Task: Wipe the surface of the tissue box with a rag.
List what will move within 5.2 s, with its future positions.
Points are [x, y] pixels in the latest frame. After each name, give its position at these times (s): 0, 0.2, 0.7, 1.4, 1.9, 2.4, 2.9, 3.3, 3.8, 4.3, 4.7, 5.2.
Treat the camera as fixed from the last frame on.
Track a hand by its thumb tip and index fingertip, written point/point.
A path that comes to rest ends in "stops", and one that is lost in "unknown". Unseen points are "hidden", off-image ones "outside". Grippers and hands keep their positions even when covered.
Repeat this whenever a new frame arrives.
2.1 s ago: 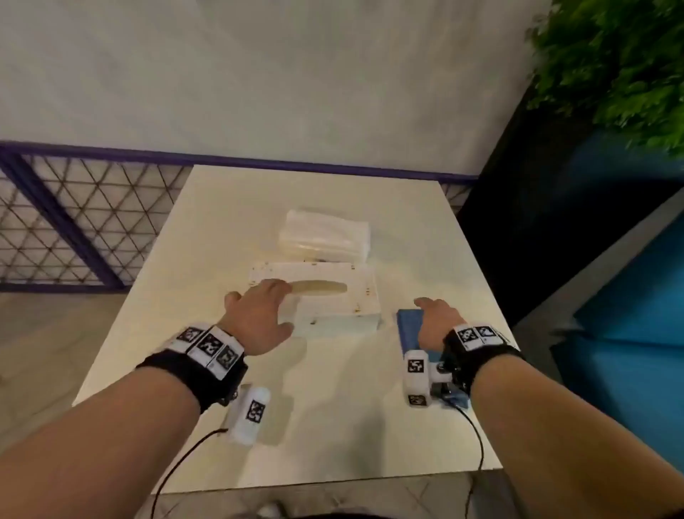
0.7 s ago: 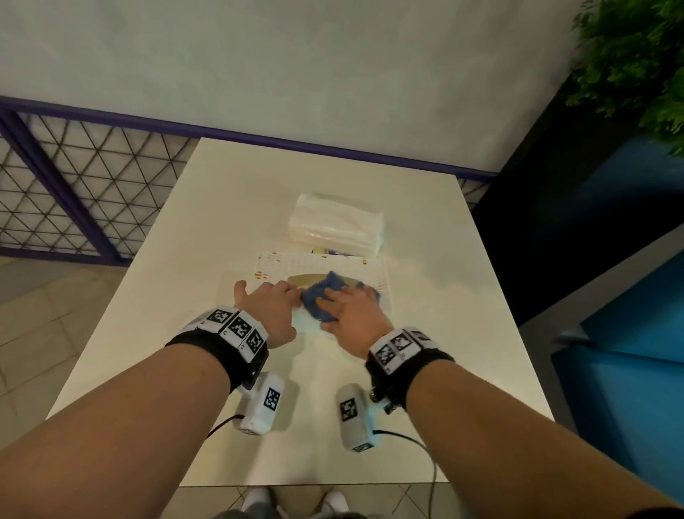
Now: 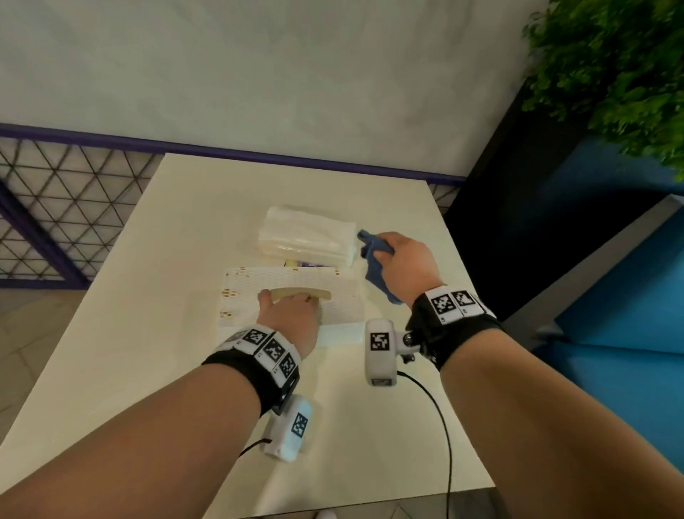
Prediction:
white tissue box cover: [293, 300] [292, 301] [293, 296] [292, 294] [319, 324] [304, 312] [305, 310] [308, 316] [306, 315] [318, 337] [318, 327] [317, 325]
blue rag: [377, 264] [343, 297] [342, 298] [343, 292] [406, 306] [330, 327] [333, 336] [328, 325] [326, 319] [380, 301] [348, 290] [347, 284]
left hand: [308, 320]/[314, 299] [302, 319]/[311, 312] [311, 322]/[312, 308] [310, 324]/[313, 311] [292, 315]/[318, 317] [313, 358]/[296, 324] [318, 360]/[298, 324] [316, 366]/[297, 323] [314, 368]/[299, 330] [303, 373]/[303, 312] [316, 380]/[299, 316] [322, 383]/[299, 319]
right hand: [379, 251]/[378, 242] [339, 317]/[337, 294] [336, 321]/[333, 293] [335, 316]/[331, 287] [413, 289]/[409, 282] [318, 343]/[329, 308] [320, 364]/[334, 315] [331, 337]/[325, 304] [325, 335]/[320, 297] [386, 289]/[382, 280] [331, 310]/[350, 280] [334, 301]/[346, 269]

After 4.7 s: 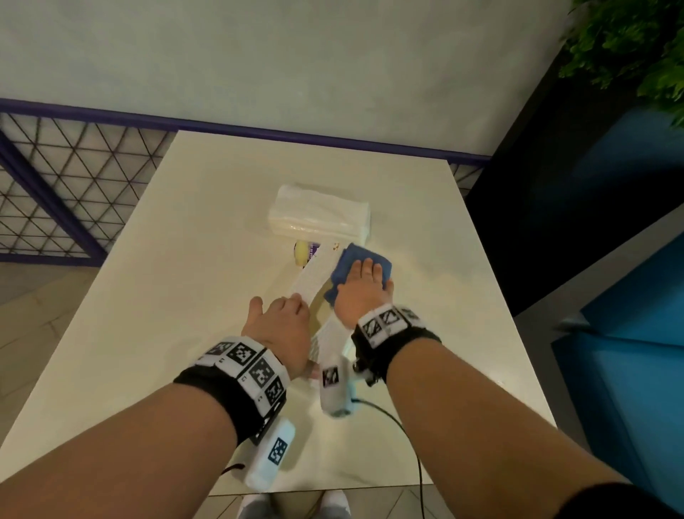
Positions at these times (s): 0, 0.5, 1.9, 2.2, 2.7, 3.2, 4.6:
white tissue box cover: [325, 309] [324, 307] [333, 319] [327, 323] [320, 329] [317, 323] [321, 318]
blue rag: [358, 272] [358, 265] [347, 325] [408, 258] [319, 293] [343, 282] [278, 325]
left hand: [322, 362]/[306, 297] [328, 365]/[306, 300] [313, 371]/[308, 297] [285, 359]/[278, 287] [281, 357]/[272, 288] [281, 357]/[273, 288] [274, 368]/[252, 301]
right hand: [340, 292]/[361, 262] [343, 283]/[357, 250] [352, 309]/[351, 316] [421, 238]/[417, 236] [324, 314]/[317, 276] [341, 299]/[341, 270] [275, 335]/[262, 306]

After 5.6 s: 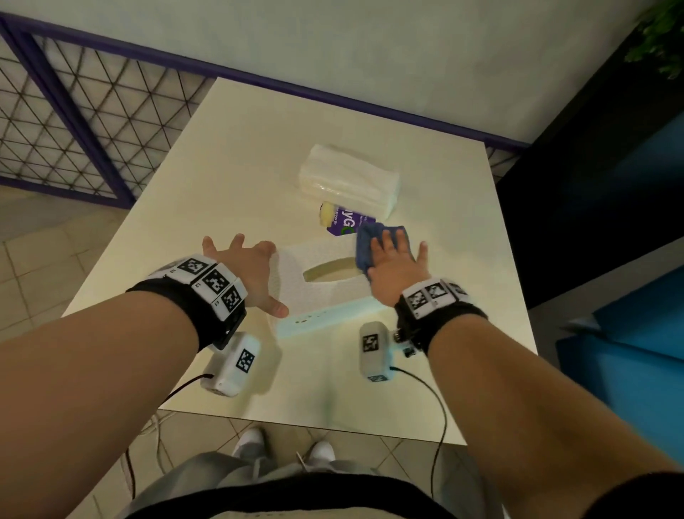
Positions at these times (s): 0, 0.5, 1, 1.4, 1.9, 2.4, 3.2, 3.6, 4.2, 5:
white tissue box cover: [333, 281] [341, 282] [345, 281] [348, 260] [339, 257] [352, 260] [356, 229] [358, 248] [306, 244] [355, 224]
blue rag: [379, 247] [384, 244] [453, 268] [435, 266] [383, 220] [400, 206] [360, 236] [405, 202] [388, 245] [390, 193]
left hand: [289, 314]/[270, 247] [291, 311]/[267, 246] [319, 295]/[338, 269] [338, 260]/[355, 239] [337, 231]/[349, 209] [347, 237]/[359, 216] [349, 225]/[353, 200] [341, 244]/[360, 213] [361, 296]/[360, 217] [334, 263]/[333, 199]
right hand: [374, 270]/[377, 237] [383, 267]/[378, 236] [476, 253]/[467, 258] [461, 248]/[442, 240] [379, 219]/[389, 187] [395, 202]/[407, 170] [349, 241]/[358, 197] [402, 194]/[423, 163] [390, 217]/[399, 229] [388, 178]/[394, 161]

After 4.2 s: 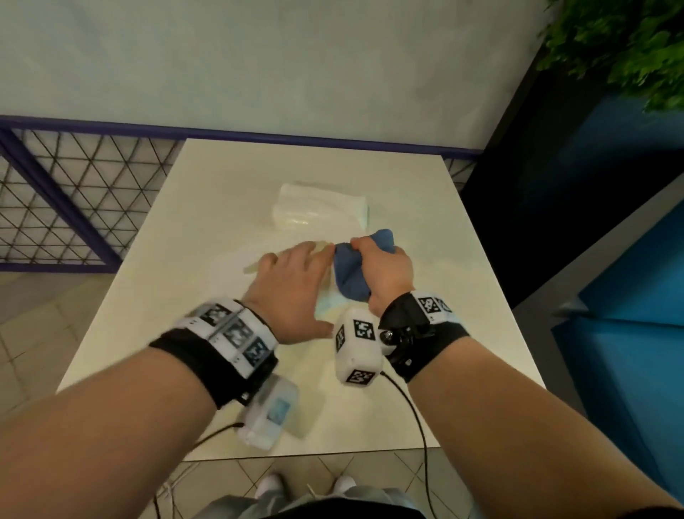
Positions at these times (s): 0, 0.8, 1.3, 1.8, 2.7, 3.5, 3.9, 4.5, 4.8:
white tissue box cover: [280, 276] [322, 250] [316, 251] [319, 252] [315, 256] [318, 242] [321, 243] [313, 249] [335, 246]
blue rag: [358, 264] [347, 218] [351, 218] [344, 220] [370, 250] [371, 212] [338, 225] [363, 224] [294, 234]
left hand: [339, 316]/[326, 244] [309, 289]/[297, 232] [300, 284]/[287, 236] [310, 279]/[300, 237] [318, 314]/[312, 210] [284, 287]/[262, 229] [287, 292]/[259, 237] [287, 293]/[263, 238] [299, 301]/[285, 250]
right hand: [354, 239]/[367, 248] [340, 206]/[346, 190] [350, 208]/[362, 186] [335, 224]/[349, 194] [336, 225]/[345, 244] [364, 211]/[372, 186] [325, 235]/[335, 198] [358, 222]/[364, 204] [276, 248]/[285, 215]

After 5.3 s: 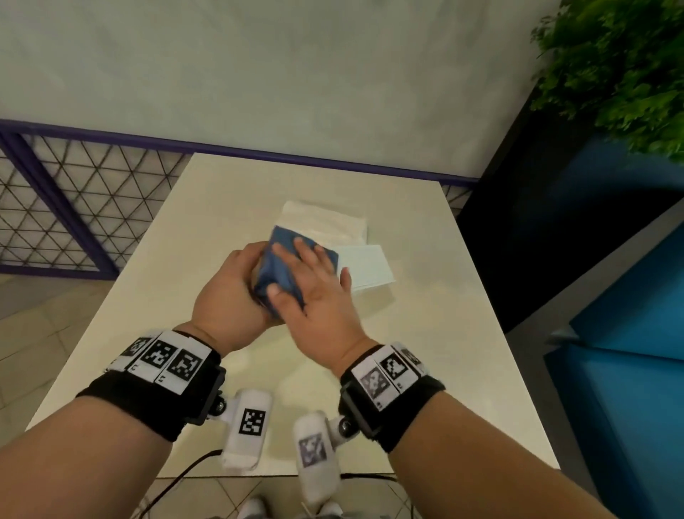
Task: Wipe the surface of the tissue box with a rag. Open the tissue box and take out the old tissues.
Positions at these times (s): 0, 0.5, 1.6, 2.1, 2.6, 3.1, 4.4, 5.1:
white tissue box cover: [337, 269] [315, 283] [301, 268] [306, 271] [308, 281] [272, 308] [266, 301] [289, 296]
blue rag: [291, 265] [397, 277] [318, 250] [329, 251] [361, 285] [378, 354] stops
left hand: [303, 312]/[286, 250] [265, 324]/[259, 257] [286, 303]/[281, 243] [279, 309]/[276, 251] [272, 311]/[282, 259] [290, 352]/[311, 304] [265, 325]/[259, 307] [273, 322]/[263, 284]
right hand: [272, 286]/[274, 244] [388, 246]/[390, 263] [319, 237]/[325, 211] [328, 228]/[329, 220] [368, 273]/[360, 264] [414, 344]/[394, 319] [279, 317]/[276, 292] [273, 332]/[281, 279]

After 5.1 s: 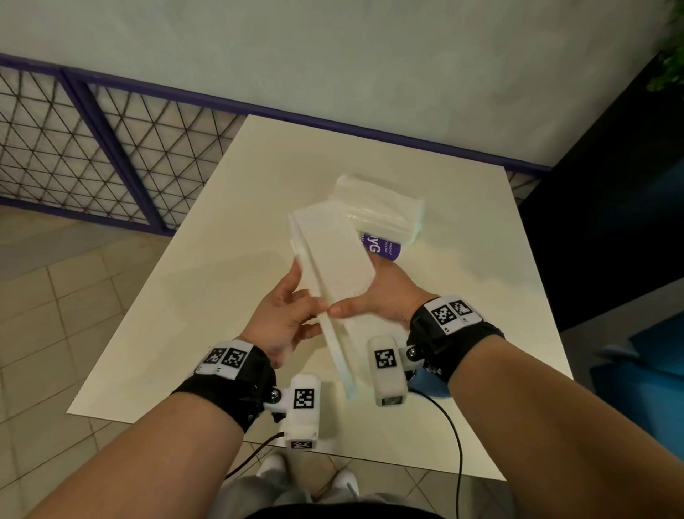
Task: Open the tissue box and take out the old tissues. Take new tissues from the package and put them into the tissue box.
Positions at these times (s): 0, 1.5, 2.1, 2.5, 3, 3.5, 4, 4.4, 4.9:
white tissue box cover: [347, 278] hidden [476, 252] stops
white tissue box base plate: [322, 310] [322, 287] stops
plastic-wrapped pack of tissues: [378, 209] [378, 209] [316, 240] [268, 264] [196, 300] [208, 330] [198, 338] [204, 341] [206, 344]

